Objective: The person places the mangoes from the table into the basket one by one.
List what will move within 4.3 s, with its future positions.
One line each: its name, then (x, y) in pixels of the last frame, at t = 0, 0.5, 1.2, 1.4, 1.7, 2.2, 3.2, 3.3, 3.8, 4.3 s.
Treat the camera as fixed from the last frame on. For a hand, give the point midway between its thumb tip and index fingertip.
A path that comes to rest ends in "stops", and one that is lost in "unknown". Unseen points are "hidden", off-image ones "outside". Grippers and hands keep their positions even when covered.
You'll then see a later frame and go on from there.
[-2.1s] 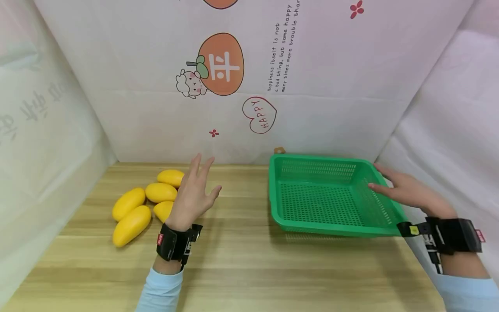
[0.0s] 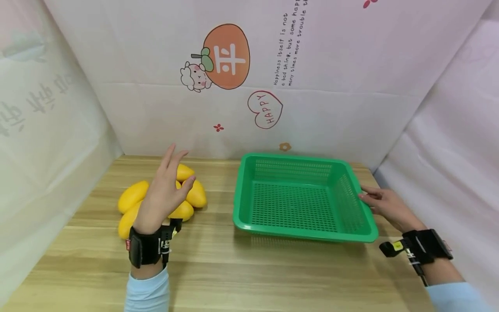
green plastic basket: (302, 198) (298, 199) (297, 200) (297, 200) (297, 200) (297, 199) (289, 202) stops
yellow mango: (129, 222) (129, 222) (129, 222) (129, 222) (141, 216) (141, 214) (141, 216) (140, 216) (145, 209) (160, 205)
left hand: (195, 166) (183, 165) (144, 181) (137, 194) (145, 212) (145, 217) (142, 217) (141, 218) (148, 206) (164, 200)
right hand: (365, 190) (361, 194) (360, 195) (360, 195) (360, 195) (360, 195) (352, 194) stops

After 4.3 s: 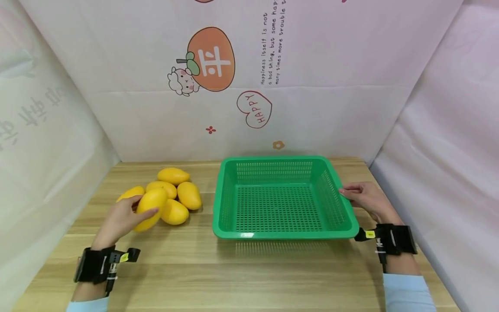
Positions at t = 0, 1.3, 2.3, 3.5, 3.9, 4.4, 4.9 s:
yellow mango: (150, 209) (193, 196) (225, 193) (252, 207) (250, 216) (251, 223) (250, 224)
left hand: (158, 205) (200, 198) (234, 196) (267, 205) (266, 214) (267, 224) (267, 222)

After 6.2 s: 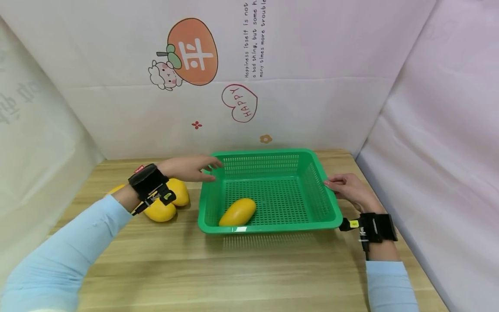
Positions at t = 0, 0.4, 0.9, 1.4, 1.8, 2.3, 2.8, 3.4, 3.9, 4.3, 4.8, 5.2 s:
yellow mango: (179, 192) (179, 192) (179, 192) (179, 192) (177, 191) (179, 190) (178, 187) (180, 180) (181, 178) (185, 175) (197, 166) (214, 164)
left hand: (224, 173) (209, 171) (191, 183) (185, 189) (184, 195) (184, 196) (188, 192) (183, 187) (187, 186) (191, 181) (203, 172) (220, 169)

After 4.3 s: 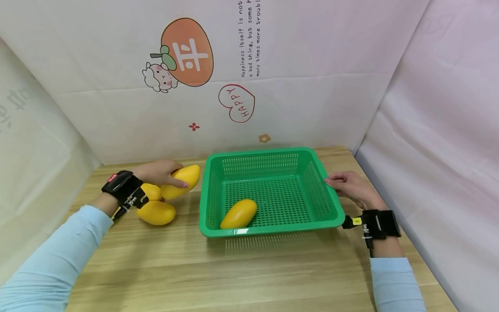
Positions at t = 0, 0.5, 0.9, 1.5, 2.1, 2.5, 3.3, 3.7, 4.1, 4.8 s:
yellow mango: (181, 182) (193, 172) (210, 169) (224, 170) (231, 178) (233, 182) (236, 197) stops
left hand: (189, 184) (202, 174) (219, 171) (233, 173) (242, 180) (252, 180) (254, 196) (257, 201) (257, 201) (254, 194)

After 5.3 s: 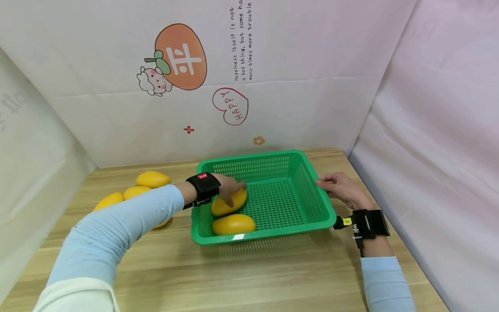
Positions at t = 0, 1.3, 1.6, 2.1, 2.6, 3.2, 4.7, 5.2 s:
yellow mango: (162, 222) (162, 222) (162, 222) (162, 222) (143, 214) (145, 216) (147, 203) (154, 192)
left hand: (246, 198) (212, 158) (187, 172) (170, 204) (165, 214) (167, 218) (170, 203) (179, 192)

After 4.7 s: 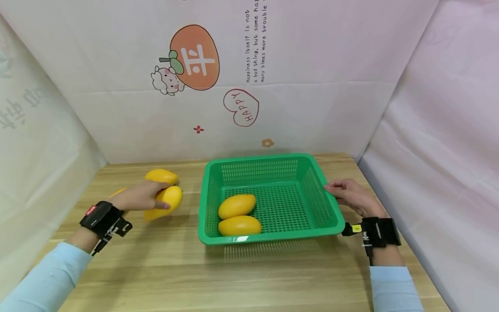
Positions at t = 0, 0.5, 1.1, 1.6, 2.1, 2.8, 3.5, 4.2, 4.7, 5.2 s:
yellow mango: (164, 202) (174, 193) (186, 186) (198, 184) (209, 179) (224, 174) (237, 179) (237, 185) (240, 187) (241, 188)
left hand: (178, 201) (188, 191) (197, 186) (210, 184) (220, 181) (236, 176) (247, 181) (248, 187) stops

